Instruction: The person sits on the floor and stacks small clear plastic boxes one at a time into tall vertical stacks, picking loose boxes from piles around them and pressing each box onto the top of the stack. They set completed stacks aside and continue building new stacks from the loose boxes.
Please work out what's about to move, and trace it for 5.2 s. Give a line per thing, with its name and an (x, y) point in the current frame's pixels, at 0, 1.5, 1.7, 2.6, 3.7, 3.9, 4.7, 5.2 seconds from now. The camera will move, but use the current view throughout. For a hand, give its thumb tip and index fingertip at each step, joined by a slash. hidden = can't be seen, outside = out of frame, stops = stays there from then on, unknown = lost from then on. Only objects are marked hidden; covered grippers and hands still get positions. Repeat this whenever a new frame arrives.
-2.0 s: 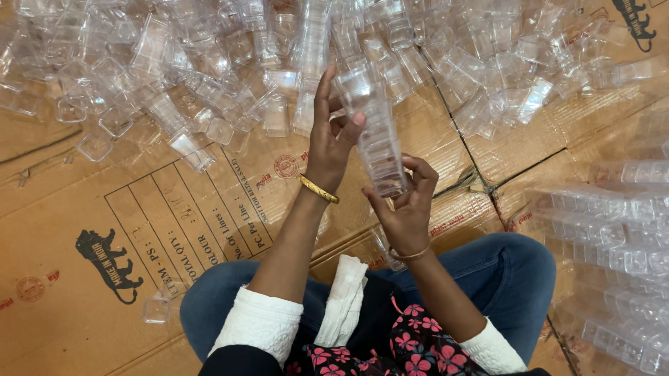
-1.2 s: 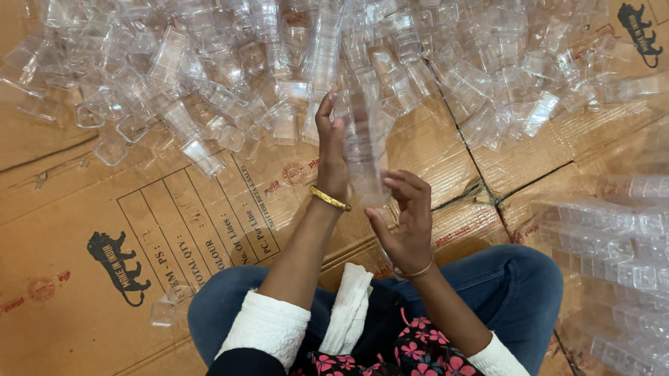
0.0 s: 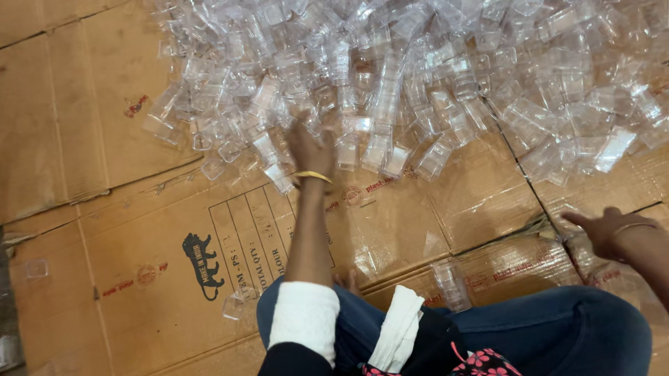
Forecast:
small clear plastic box: (451, 285) (436, 253) (434, 254) (425, 274) stops
left hand: (329, 129)/(307, 109) (315, 147)/(299, 144) (300, 143)/(282, 141) (369, 167)/(358, 143) (311, 140)/(296, 131) (357, 155)/(337, 122) (396, 172)/(398, 144) (403, 202)/(399, 155)
right hand: (619, 247)/(567, 211) (432, 268)/(442, 219) (431, 270)/(439, 221) (407, 258)/(411, 228) (419, 207)/(418, 193) (397, 175)/(389, 152) (460, 207)/(468, 189) (424, 203)/(428, 166)

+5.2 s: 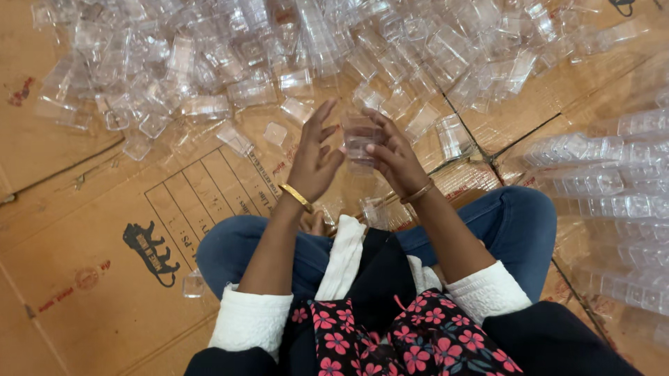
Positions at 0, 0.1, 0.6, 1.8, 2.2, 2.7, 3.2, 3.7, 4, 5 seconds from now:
stack of clear plastic boxes: (361, 139) (363, 151) (350, 125) (352, 168) (352, 172) (337, 146) (357, 186) (351, 178) (352, 187) (353, 158)
small clear plastic box: hidden (372, 103) (372, 103) (372, 103) (372, 103) (364, 116) (386, 159) hidden hidden hidden
small clear plastic box: (422, 120) (422, 120) (422, 120) (382, 135) (376, 157) hidden hidden hidden hidden hidden
small clear plastic box: (453, 137) (453, 137) (453, 137) (453, 137) (453, 137) (453, 137) (453, 137) (425, 141) (411, 148) hidden
left hand: (347, 149)/(335, 102) (346, 143)/(346, 123) (332, 111)/(324, 111) (355, 127)/(356, 126) (357, 146)/(360, 135) (318, 112)/(342, 122) (373, 168)/(375, 176) (357, 152)/(362, 158) (362, 160)/(367, 167) (358, 130)/(362, 108)
right hand: (367, 147)/(365, 112) (374, 150)/(360, 120) (369, 159)/(375, 149) (401, 132)/(400, 126) (391, 141)/(388, 136) (371, 137)/(373, 110) (402, 177)/(386, 142) (440, 144)/(449, 80) (425, 152)/(423, 94) (446, 125)/(467, 100)

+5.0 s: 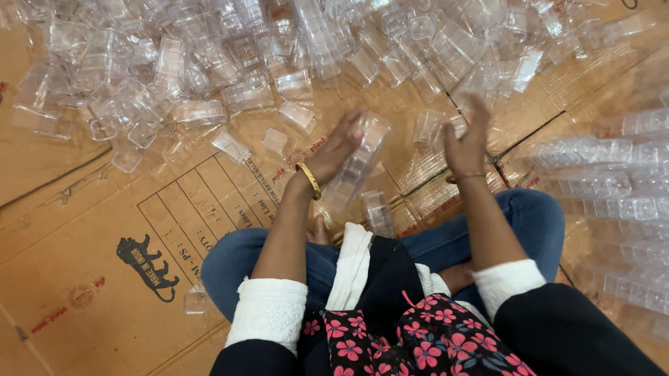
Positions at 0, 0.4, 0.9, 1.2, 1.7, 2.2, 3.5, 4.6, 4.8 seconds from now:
stack of clear plastic boxes: (355, 162) (344, 132) (338, 120) (337, 123) (340, 119) (340, 116) (398, 173) (584, 120) (584, 120)
left hand: (361, 134)/(363, 108) (338, 110)/(310, 89) (310, 98)/(294, 73) (293, 94)/(293, 77) (306, 100)/(286, 65) (307, 98)/(296, 70) (383, 167)/(378, 119) (311, 132)/(315, 119) (310, 134)/(313, 122)
right hand: (448, 124)/(470, 98) (390, 158)/(397, 127) (357, 182)/(374, 143) (355, 183)/(371, 143) (359, 174)/(372, 137) (361, 172)/(380, 140) (393, 195)/(414, 111) (546, 180)/(573, 164) (552, 178)/(579, 154)

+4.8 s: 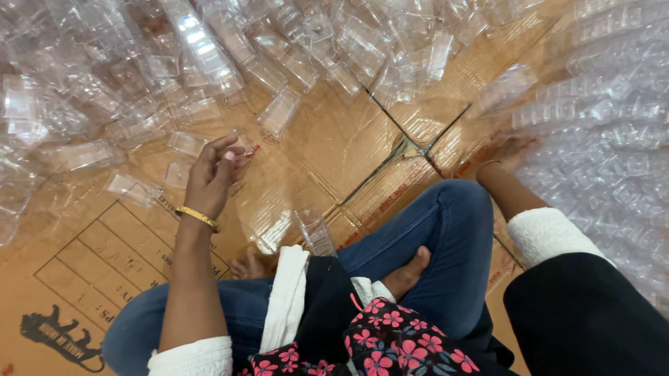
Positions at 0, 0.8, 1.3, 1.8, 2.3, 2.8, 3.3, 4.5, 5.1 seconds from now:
stack of clear plastic boxes: hidden hidden hidden hidden hidden hidden hidden (246, 182) (323, 200)
left hand: (232, 153)/(235, 138) (227, 159)/(231, 144) (217, 159)/(221, 144) (223, 176)/(226, 161) (221, 185)/(228, 173) (235, 169)/(239, 156) (257, 161)/(255, 143) (236, 174)/(227, 143) (326, 207)/(326, 167)
right hand: (490, 151)/(509, 125) (446, 160)/(459, 162) (495, 134)/(499, 113) (519, 139)/(528, 109) (485, 12)/outside (399, 51)/(397, 37) (437, 122)/(466, 109) (302, 213)/(294, 193) (343, 179)/(343, 182)

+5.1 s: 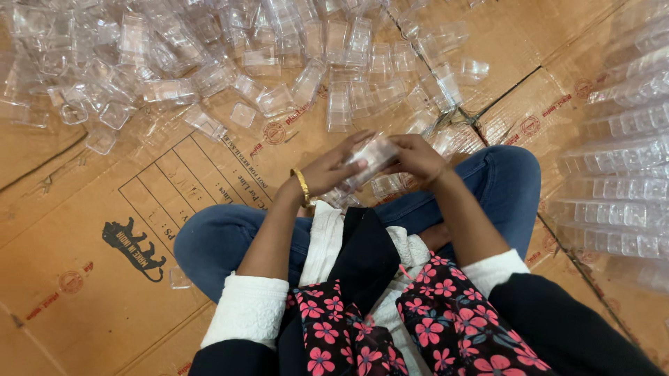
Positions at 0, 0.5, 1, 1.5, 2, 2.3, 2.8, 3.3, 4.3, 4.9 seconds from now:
stack of clear plastic boxes: (364, 164) (347, 175) (335, 165) (331, 121) (309, 101) (311, 98) (311, 101) (311, 105) (320, 102) (319, 92)
small clear plastic box: (445, 87) (445, 87) (395, 100) hidden hidden hidden hidden hidden hidden hidden
left hand: (369, 164)/(372, 128) (356, 158)/(357, 125) (341, 129)/(344, 117) (322, 100)/(301, 69) (278, 86)/(254, 56) (274, 87)/(255, 52) (277, 86)/(259, 63) (270, 94)/(259, 64) (270, 87)/(266, 75) (270, 79)/(267, 56)
right hand: (384, 149)/(384, 154) (387, 135)/(378, 130) (413, 94)/(413, 91) (366, 139)/(356, 129) (345, 160)/(349, 128) (340, 160)/(359, 125) (339, 160)/(365, 127) (337, 164)/(360, 127) (346, 152)/(373, 122) (349, 154)/(371, 113)

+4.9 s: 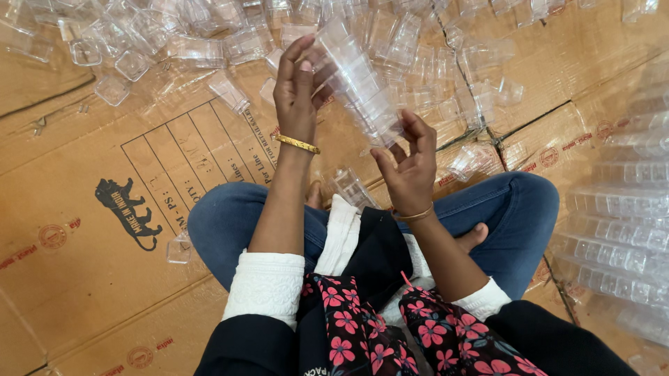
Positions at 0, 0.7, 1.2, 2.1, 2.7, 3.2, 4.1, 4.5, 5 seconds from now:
stack of clear plastic boxes: (355, 84) (358, 100) (481, 128) hidden hidden hidden hidden hidden hidden
stack of clear plastic boxes: hidden hidden hidden (372, 125) (380, 143) (376, 157) (373, 123) (357, 77) (352, 70)
left hand: (308, 60)/(309, 34) (349, 81)/(326, 33) (385, 117)/(386, 89) (364, 150)/(374, 100) (380, 139)/(377, 122) (394, 133)/(396, 113) (386, 86)/(386, 60) (340, 38)/(340, 9) (333, 41)/(322, 6)
right hand: (372, 153)/(404, 115) (370, 160)/(405, 105) (474, 162)/(490, 88) (465, 176)/(468, 167) (471, 144)/(465, 138) (426, 135)/(425, 113) (459, 102)/(492, 72) (390, 138)/(404, 105) (355, 192)/(343, 175)

